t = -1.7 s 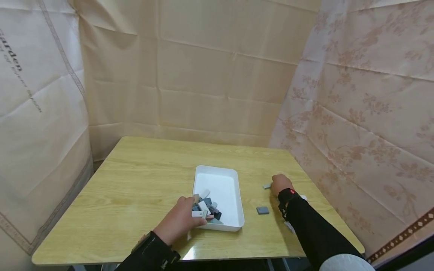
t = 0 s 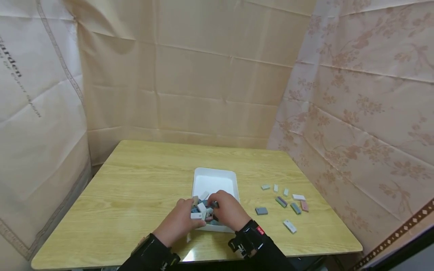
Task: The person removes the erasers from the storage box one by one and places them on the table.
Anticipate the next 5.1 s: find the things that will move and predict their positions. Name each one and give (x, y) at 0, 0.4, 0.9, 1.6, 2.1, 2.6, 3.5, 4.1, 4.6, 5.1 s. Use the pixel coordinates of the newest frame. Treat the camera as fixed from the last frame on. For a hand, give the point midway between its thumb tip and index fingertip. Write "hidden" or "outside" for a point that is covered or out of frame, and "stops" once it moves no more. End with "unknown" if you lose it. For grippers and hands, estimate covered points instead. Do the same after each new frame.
dark gray eraser: (214, 204) (235, 192) (260, 188) hidden hidden (266, 199) stops
light teal eraser: (215, 223) (215, 223) (215, 223) (215, 223) (215, 223) hidden hidden (230, 202) (269, 201) (275, 208)
right hand: (212, 208) (232, 192) (259, 190) (263, 198) (241, 198) (211, 224) (210, 224) (228, 202) (265, 202) (271, 209)

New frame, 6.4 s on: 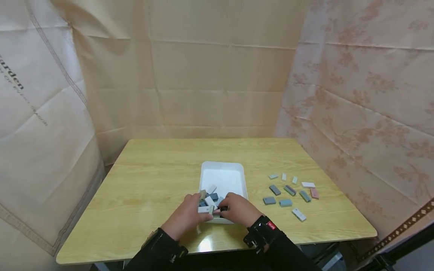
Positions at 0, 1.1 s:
black eraser: (223, 209) (233, 199)
right hand: (220, 213) (231, 202)

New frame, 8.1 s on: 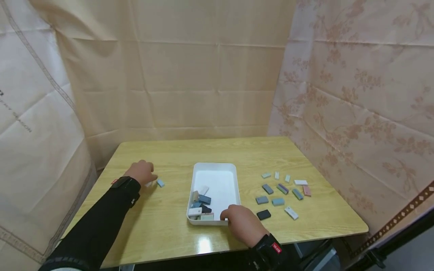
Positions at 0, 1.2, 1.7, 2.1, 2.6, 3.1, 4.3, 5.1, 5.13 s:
dark slate blue eraser: (205, 199) hidden (206, 179) (173, 163) (157, 169) hidden (153, 174) stops
narrow white eraser: (204, 190) (204, 190) (204, 190) (204, 190) (204, 190) (204, 190) hidden (181, 163) (179, 164)
left hand: (157, 175) (210, 204) (206, 183) (175, 166) (157, 172) (174, 168) (209, 192) (183, 164) (181, 164)

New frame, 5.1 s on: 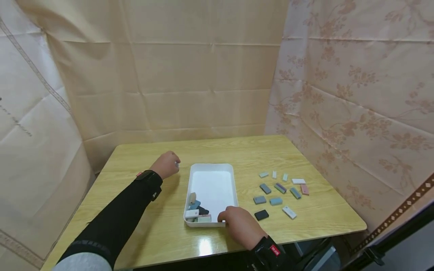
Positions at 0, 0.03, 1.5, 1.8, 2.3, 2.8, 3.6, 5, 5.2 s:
narrow white eraser: (177, 165) (175, 166) (162, 175) stops
tan eraser: (193, 198) (193, 198) (193, 198) (191, 193) (188, 186) (185, 179) hidden hidden (167, 195)
long white eraser with printed sleeve: (192, 214) (192, 214) (192, 214) (192, 214) (192, 214) (192, 214) (192, 214) (187, 196) (164, 183)
left hand: (179, 166) (177, 166) (200, 189) (200, 200) (203, 200) (188, 182) (175, 194) (190, 198) (170, 188)

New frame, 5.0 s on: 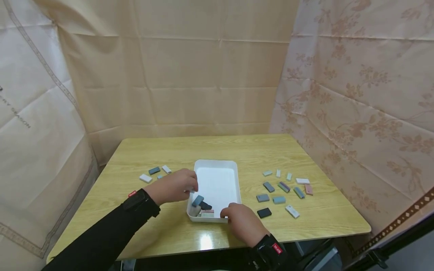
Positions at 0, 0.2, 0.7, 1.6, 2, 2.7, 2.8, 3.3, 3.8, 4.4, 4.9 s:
long white eraser with printed sleeve: (191, 190) (168, 177) (143, 187) (140, 190) stops
medium blue eraser: (197, 201) (197, 201) (197, 201) (197, 201) (200, 201) (201, 201) (202, 196) (187, 178) (181, 180) stops
left hand: (193, 192) (173, 181) (148, 190) (189, 188) (205, 202) (201, 203) (202, 199) (190, 182) (183, 184) (191, 182) (215, 199)

